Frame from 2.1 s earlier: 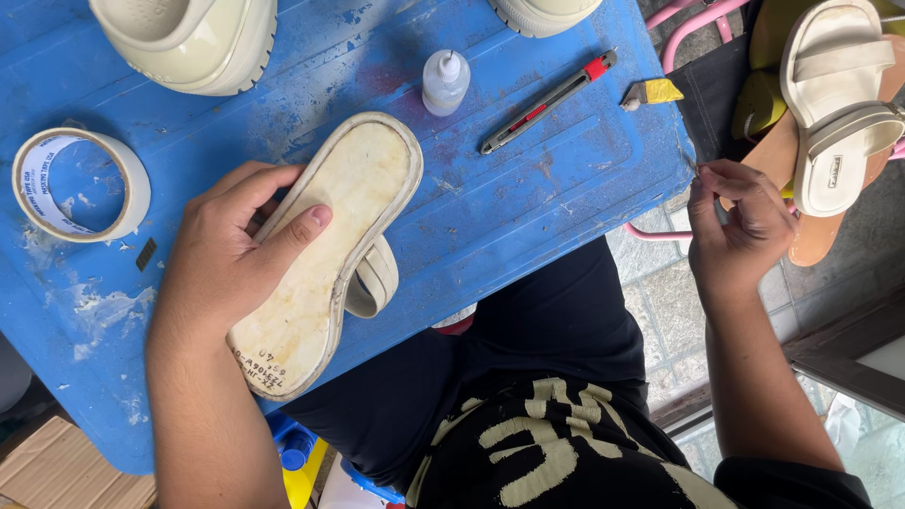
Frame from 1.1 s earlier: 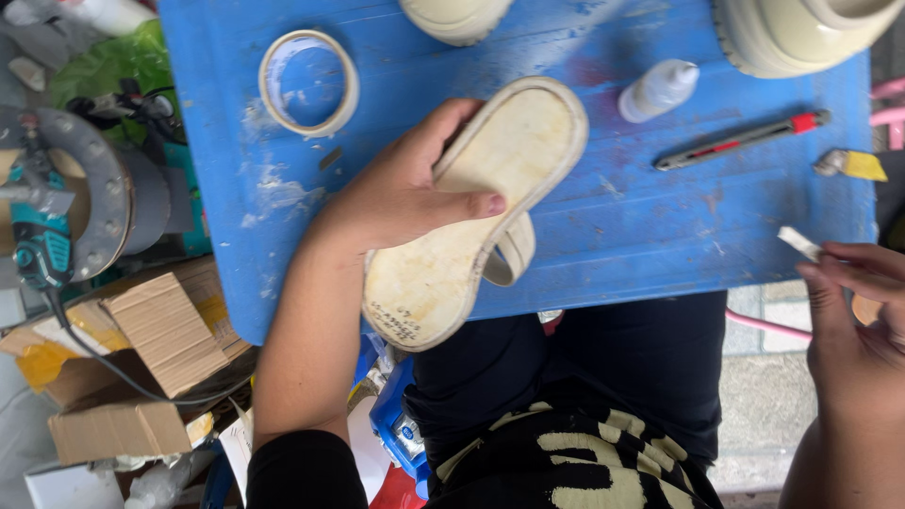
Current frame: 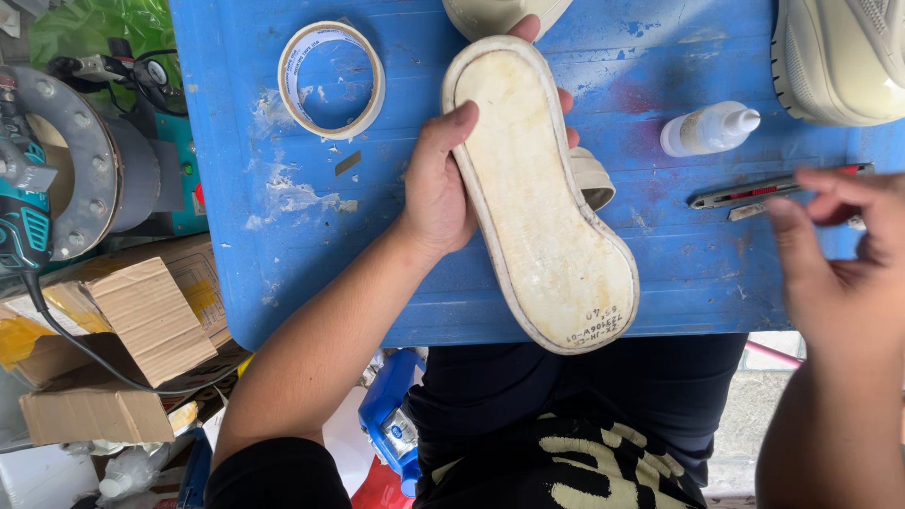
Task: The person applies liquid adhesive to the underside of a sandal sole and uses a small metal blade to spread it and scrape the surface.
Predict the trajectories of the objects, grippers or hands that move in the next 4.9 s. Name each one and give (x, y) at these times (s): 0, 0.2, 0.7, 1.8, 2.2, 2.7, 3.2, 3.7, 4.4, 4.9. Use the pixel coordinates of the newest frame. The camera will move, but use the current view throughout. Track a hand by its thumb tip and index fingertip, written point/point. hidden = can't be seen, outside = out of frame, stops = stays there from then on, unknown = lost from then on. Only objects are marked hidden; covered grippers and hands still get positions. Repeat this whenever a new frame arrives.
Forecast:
cream strapped sandal with writing on sole: (534, 198) (531, 199) (526, 219) (524, 221) (522, 220) (522, 218) stops
small clear glue bottle: (708, 130) (708, 130) (637, 167) (654, 154) (652, 197) (645, 236) (652, 240) (642, 203) (657, 270) (666, 276)
left hand: (475, 125)/(529, 33) (475, 112)/(531, 31) (465, 80)/(562, 91) (466, 78)/(563, 92) (468, 78)/(564, 96) (459, 73)/(561, 89) (450, 72)/(564, 91) (444, 73)/(564, 89) stops
right hand: (776, 218)/(798, 192) (707, 181)/(780, 132) (626, 193)/(654, 138) (637, 174)/(632, 112) (625, 222)/(622, 163) (635, 248)/(608, 205) (648, 248)/(622, 205) (630, 224)/(621, 173) (660, 291)/(627, 247) (673, 290)/(644, 247)

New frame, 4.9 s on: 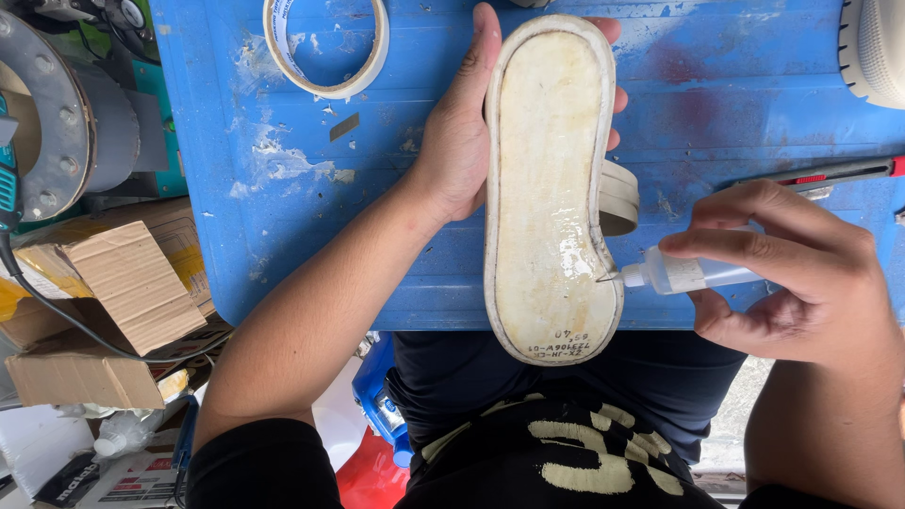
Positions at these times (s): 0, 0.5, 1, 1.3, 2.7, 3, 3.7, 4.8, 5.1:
small clear glue bottle: (696, 269) (800, 117) (773, 92) stops
small bare metal blade: (814, 194) (814, 194) (814, 194) hidden (564, 47) (569, 54) (581, 67) (556, 155) (550, 161)
left hand: (469, 18)/(608, 43) outside/(622, 53) outside/(625, 43) outside/(624, 47) (503, 2)/(622, 60) (506, 8)/(620, 64) outside/(619, 57) (509, 9)/(618, 60) (508, 12)/(615, 64)
right hand: (703, 284)/(680, 237) (761, 156)/(851, 84) (847, 185)/(876, 165) (774, 201)/(818, 204) (624, 15)/(595, 24) (647, 29)/(596, 40) (618, 79)/(614, 79) (595, 157)/(590, 151) (585, 169)/(576, 163)

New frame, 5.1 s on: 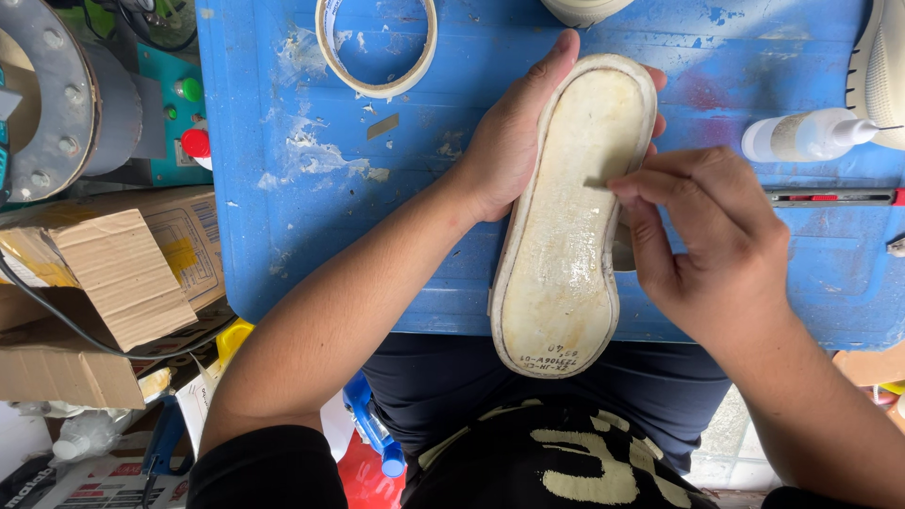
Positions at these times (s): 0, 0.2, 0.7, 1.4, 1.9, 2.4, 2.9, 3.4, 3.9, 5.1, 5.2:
cream strapped sandal with writing on sole: (573, 218) (568, 218) (568, 217) (558, 210) (556, 209) (551, 203) (587, 203) (551, 203) (726, 257) stops
small bare metal blade: (597, 182) (587, 202) (577, 228) (558, 282) (557, 307) (561, 316) (616, 312) (677, 308) (735, 290) (876, 316) outside
left hand: (561, 35)/(655, 91) (554, 33)/(657, 82) (557, 28)/(657, 84) (560, 43)/(638, 73) (551, 44)/(628, 89) (538, 39)/(619, 76) outside/(619, 17) (531, 28)/outside (585, 213)/(588, 137) (867, 344)/(841, 323) (890, 351)/(872, 323)
right hand: (627, 192)/(623, 186) (618, 207)/(611, 198) (611, 239)/(602, 229) (609, 294)/(577, 273) (609, 314)/(575, 296) (606, 323)/(577, 307) (619, 356)/(606, 338) (687, 326)/(687, 311) (738, 311)/(728, 301) outside outside

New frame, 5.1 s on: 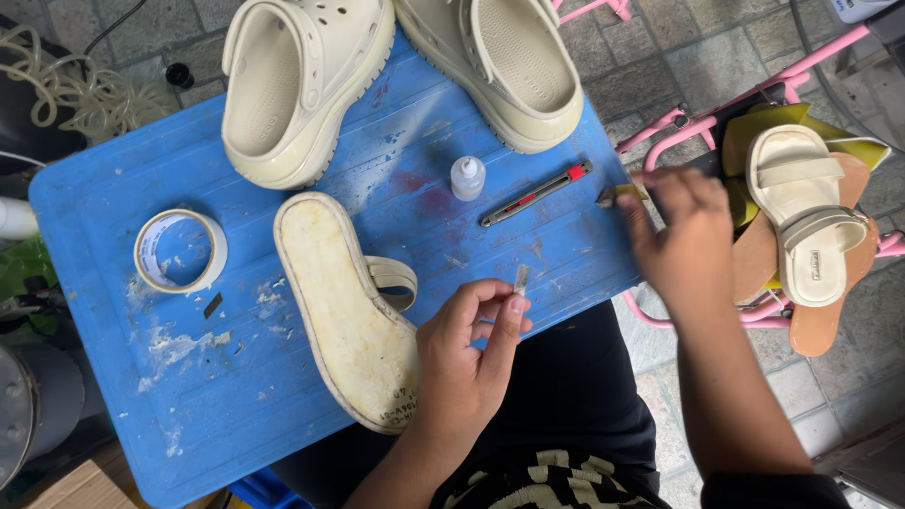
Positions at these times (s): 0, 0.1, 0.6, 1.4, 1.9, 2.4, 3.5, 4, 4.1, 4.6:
small bare metal blade: (520, 280) (532, 271) (562, 270) (593, 276) (591, 282) (588, 273) (585, 278) (569, 294) (566, 294) (562, 281)
blade with yellow taped grip: (619, 195) (622, 196) (664, 215) (602, 283) (615, 269) (627, 260) (588, 219) stops
left hand: (521, 300)/(515, 294) (526, 297)/(523, 285) (558, 295)/(550, 278) (587, 302)/(575, 286) (585, 304)/(574, 287) (573, 300)/(567, 291) (579, 302)/(571, 291) (564, 312)/(557, 296) (563, 312)/(556, 298) (561, 304)/(551, 297)
right hand: (621, 201)/(631, 189) (625, 195)/(639, 171) (668, 224)/(673, 223) (604, 297)/(629, 282) (612, 284)/(639, 273) (623, 275)/(660, 266) (609, 274)/(610, 252) (576, 280)/(577, 277) (576, 279)/(574, 276) (566, 292)/(561, 293)

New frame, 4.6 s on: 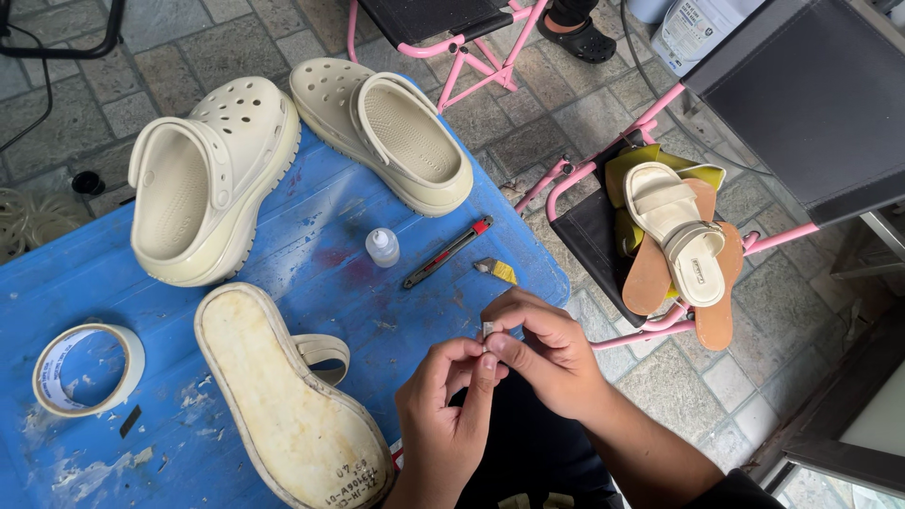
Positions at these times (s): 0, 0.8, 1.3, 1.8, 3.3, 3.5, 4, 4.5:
small bare metal blade: (489, 332) (495, 340) (503, 334) (511, 329) (493, 316) (473, 353) (469, 379) (468, 393)
left hand: (491, 355)/(481, 349) (481, 360)/(474, 353) (509, 356)/(492, 337) (461, 345)/(435, 365) (447, 360)/(430, 346) (468, 381)/(438, 334) (457, 397)/(449, 388) (442, 408)/(434, 403)
right hand: (495, 342)/(491, 344) (501, 368)/(497, 342) (513, 361)/(512, 342) (515, 352)/(519, 336) (518, 330)/(513, 318) (496, 359)/(489, 349) (492, 382)/(487, 373) (475, 414)/(465, 394)

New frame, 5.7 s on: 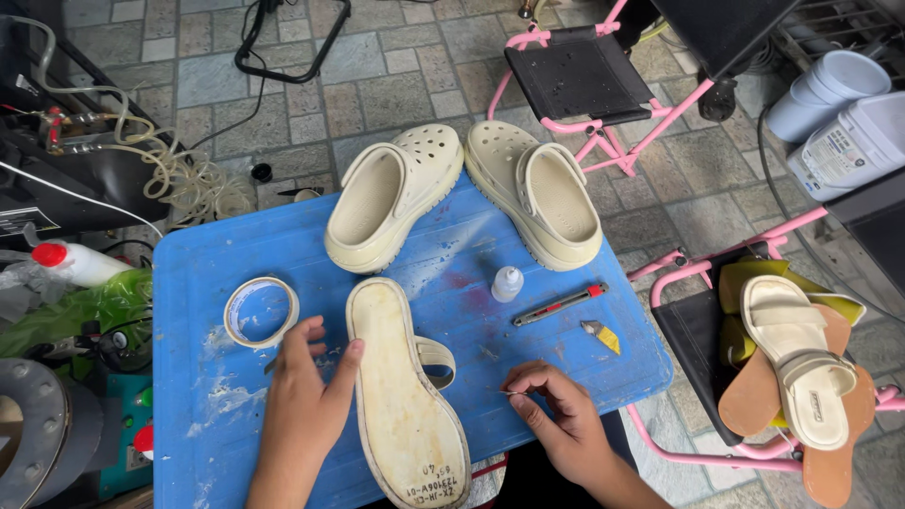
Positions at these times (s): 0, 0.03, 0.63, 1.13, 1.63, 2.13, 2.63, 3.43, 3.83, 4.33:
cream strapped sandal with writing on sole: (400, 396) (400, 396) (397, 404) (351, 388) (361, 397) (306, 381) (311, 395) (312, 394) (333, 393) (342, 369)
small bare metal blade: (506, 392) (505, 393) (516, 373) (525, 358) (520, 361) (497, 341) (514, 423) stops
left hand: (354, 342)/(318, 322) (358, 339)/(314, 319) (405, 328)/(396, 314) (371, 317)/(381, 308) (385, 331)/(387, 318) (313, 309)/(336, 297) (308, 310)/(345, 283) (326, 306)/(350, 280) (325, 299)/(384, 275) (330, 293)/(403, 278)
right hand: (514, 402)/(513, 394) (513, 402)/(512, 394) (511, 390)/(508, 381) (521, 372)/(518, 361) (513, 374)/(510, 363) (499, 354)/(497, 345) (574, 388)/(579, 364) (556, 380)/(573, 347) (549, 392)/(568, 349) (491, 298)/(509, 271)

